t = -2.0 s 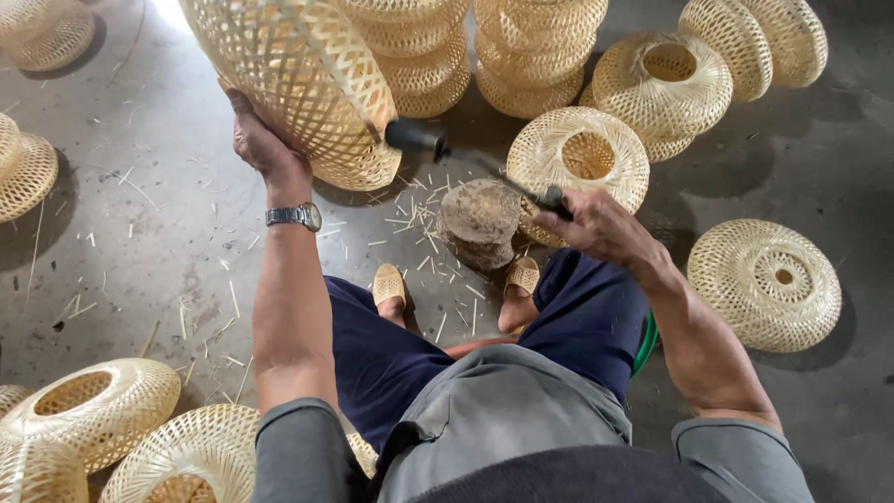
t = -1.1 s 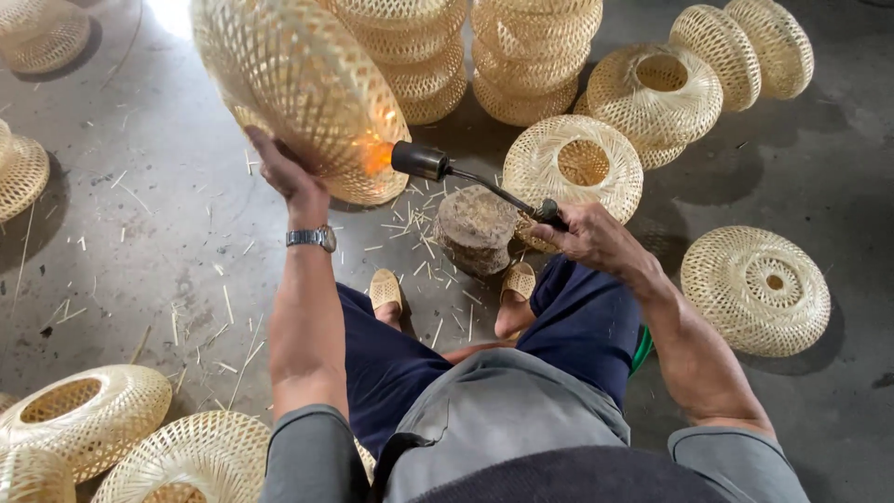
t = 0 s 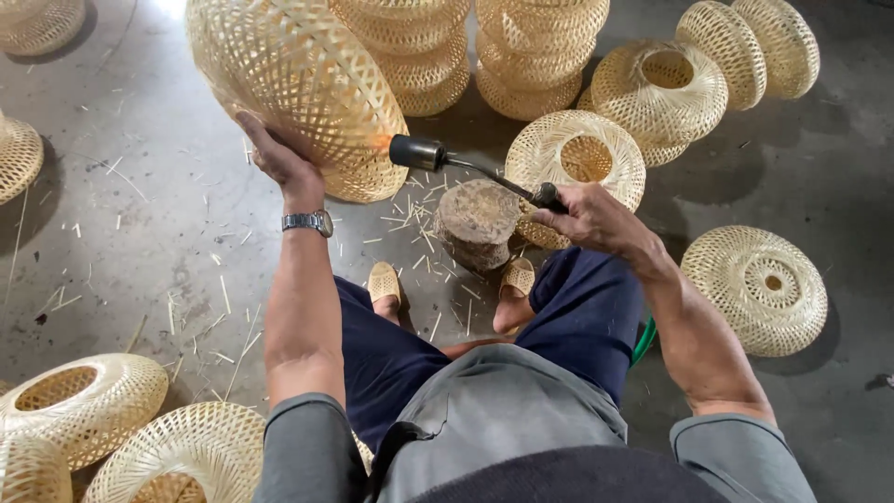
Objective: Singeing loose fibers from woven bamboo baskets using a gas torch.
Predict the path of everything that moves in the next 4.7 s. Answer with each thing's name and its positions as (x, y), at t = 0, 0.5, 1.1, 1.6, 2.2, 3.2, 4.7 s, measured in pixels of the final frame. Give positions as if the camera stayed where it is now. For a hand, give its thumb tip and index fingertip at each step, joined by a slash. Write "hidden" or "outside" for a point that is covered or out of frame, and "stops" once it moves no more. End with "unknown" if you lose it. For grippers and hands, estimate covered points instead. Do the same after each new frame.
gas torch with green hose: (483, 170) (485, 165) (496, 167) (499, 162) (496, 175) (540, 136) (515, 111)
round woven bamboo basket: (299, 87) (322, 100) (321, 93) (323, 92) (340, 115) (334, 144) (361, 145)
left hand: (237, 117)/(254, 104) (235, 104)/(289, 89) (229, 110)/(273, 95) (237, 113)/(282, 95) (255, 118)/(303, 119) (302, 130)/(309, 124) (288, 141)/(309, 127)
right hand: (534, 218)/(545, 209) (532, 215)/(547, 212) (546, 219)/(563, 217) (546, 215)/(563, 216) (547, 224)/(564, 219) (573, 199)/(596, 207) (583, 167)/(597, 167)

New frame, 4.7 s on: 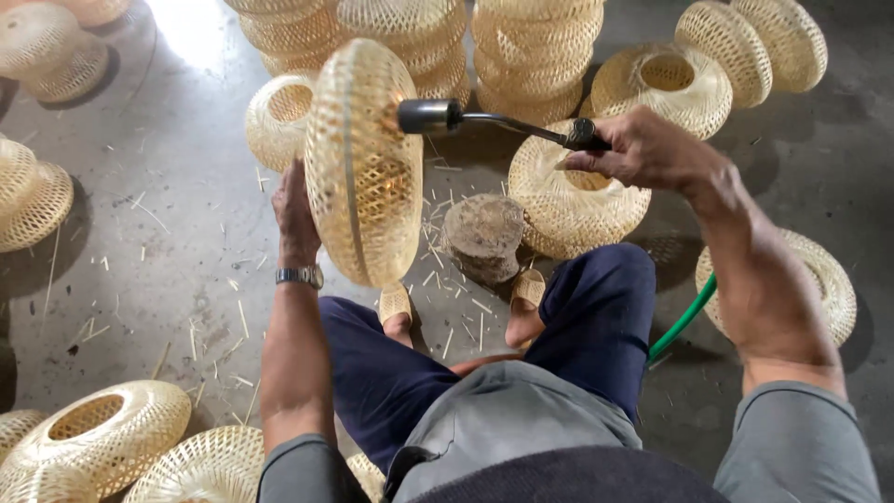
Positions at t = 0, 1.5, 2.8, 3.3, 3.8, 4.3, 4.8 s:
gas torch with green hose: (506, 122) (518, 51) (509, 88) (493, 112) (397, 90) (414, 78) (459, 105)
round woven bamboo basket: (363, 162) (350, 218) (298, 212) (293, 201) (311, 194) (304, 200) (277, 194)
left hand: (293, 162)/(313, 147) (276, 218)/(305, 204) (243, 287)/(271, 264) (235, 292)/(263, 266) (211, 294)/(239, 265) stops
right hand: (573, 170)/(588, 170) (595, 77)/(625, 79) (583, 122)/(591, 124) (560, 149)/(578, 146) (476, 121)/(481, 103) (488, 102)/(498, 85) (530, 134)/(542, 122)

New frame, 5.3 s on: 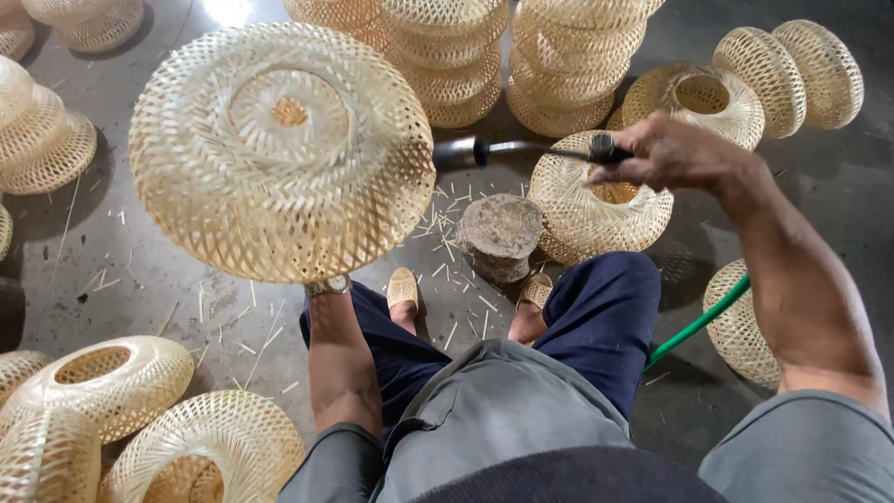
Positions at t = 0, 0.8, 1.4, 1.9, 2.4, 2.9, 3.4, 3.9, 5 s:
gas torch with green hose: (531, 147) (500, 190) (479, 188) (483, 92) (501, 169) (513, 160) (495, 40) (488, 23) (539, 120)
round woven bamboo basket: (282, 151) (285, 124) (305, 117) (330, 128) (308, 144) (306, 146) (350, 164) (367, 173) (341, 160)
left hand: (248, 265)/(273, 238) (239, 265)/(263, 234) (257, 177)/(275, 150) (259, 179)/(281, 157) (258, 204)/(287, 184) (256, 218)/(289, 194) (237, 228)/(272, 201) (243, 228)/(275, 199) (260, 283)/(291, 250)
right hand: (600, 177)/(598, 177) (573, 215)/(583, 210) (562, 219)/(573, 211) (555, 147)/(566, 139) (573, 202)/(576, 202) (576, 191)/(579, 189) (579, 75)/(587, 82) (569, 57)/(606, 62) (605, 157)/(623, 167)

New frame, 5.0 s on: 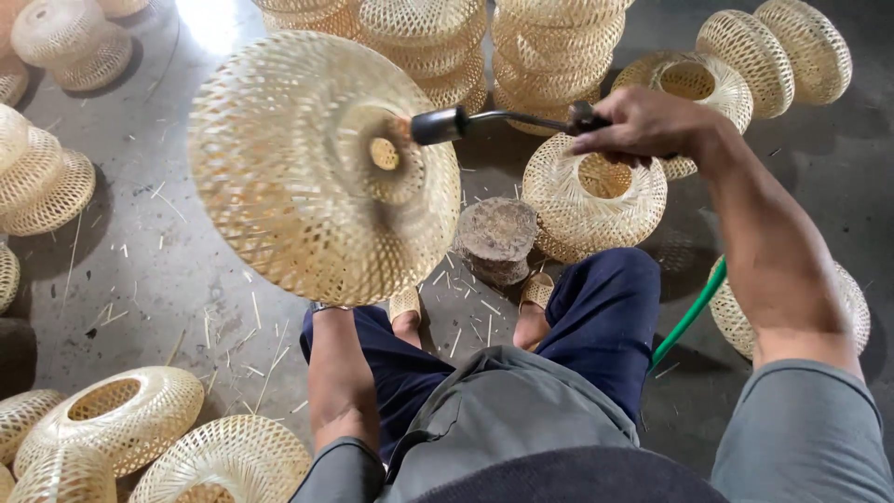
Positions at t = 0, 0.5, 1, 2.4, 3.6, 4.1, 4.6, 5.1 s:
gas torch with green hose: (513, 116) (431, 117) (461, 166) (584, 97) (522, 37) (559, 116) (508, 150) (446, 158)
round woven bamboo basket: (324, 168) (360, 169) (335, 165) (337, 192) (381, 204) (304, 173) (332, 171) (353, 174)
left hand: (250, 293)/(280, 259) (278, 263)/(303, 228) (274, 231)/(295, 194) (261, 207)/(291, 182) (277, 209)/(303, 187) (282, 253)/(306, 227) (290, 224)/(314, 198) (290, 224)/(313, 196)
right hand: (579, 149)/(599, 158) (509, 138)/(515, 129) (550, 174)/(542, 176) (660, 131)/(675, 150) (617, 65)/(647, 73) (629, 152)/(652, 167) (576, 168)/(602, 178) (530, 170)/(528, 162)

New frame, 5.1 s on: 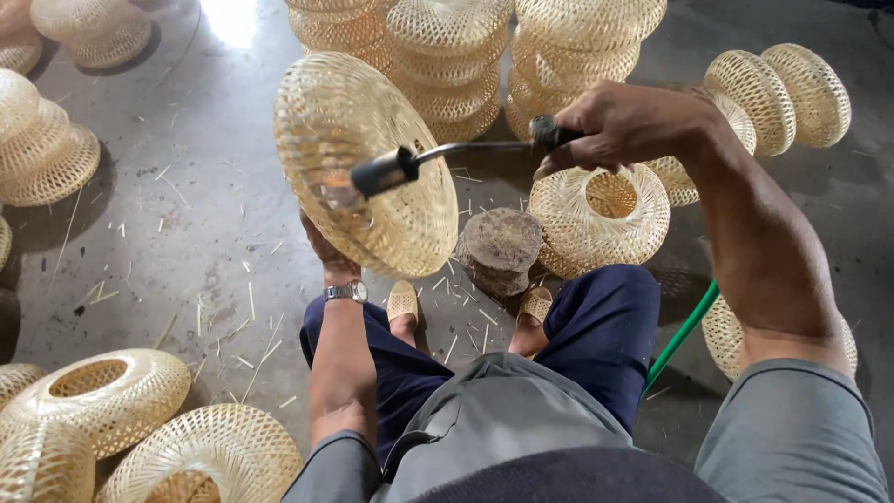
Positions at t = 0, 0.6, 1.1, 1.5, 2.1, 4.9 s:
gas torch with green hose: (468, 147) (494, 195) (559, 124) (547, 50) (514, 185) hidden
round woven bamboo basket: (366, 163) (329, 160) (335, 150) (382, 157) (337, 141) outside
left hand: (300, 207)/(324, 182) (286, 211)/(306, 181) (284, 173)/(312, 162) (312, 156)/(332, 161) (342, 161)/(329, 147) outside
right hand: (550, 163)/(546, 157) (575, 217)/(580, 223) (621, 156)/(634, 174) (614, 97)/(630, 113) (569, 223)/(582, 229) unknown

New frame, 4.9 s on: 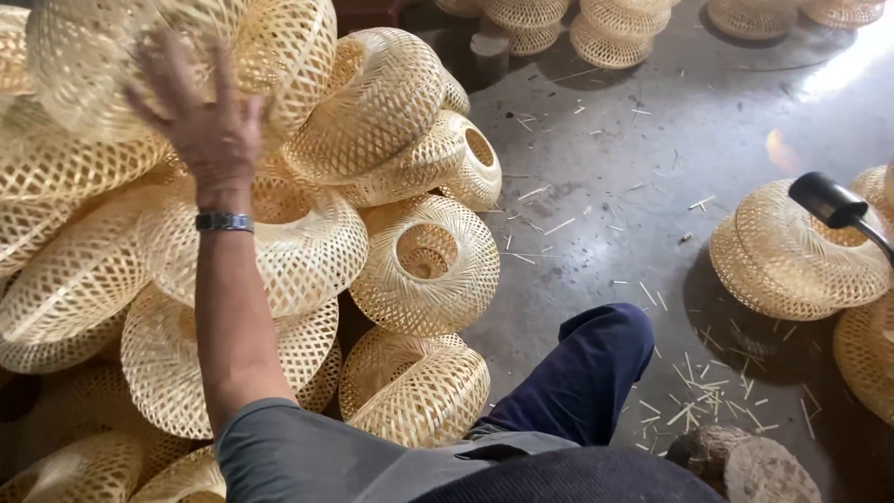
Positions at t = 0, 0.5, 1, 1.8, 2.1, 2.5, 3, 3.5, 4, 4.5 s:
round woven bamboo basket: (126, 49) (254, 65) (337, 75) hidden hidden hidden hidden hidden hidden hidden
round woven bamboo basket: (813, 243) (813, 243) (813, 243) (813, 243) (813, 243) (813, 243) (821, 204) (885, 288) (854, 436) (886, 448)

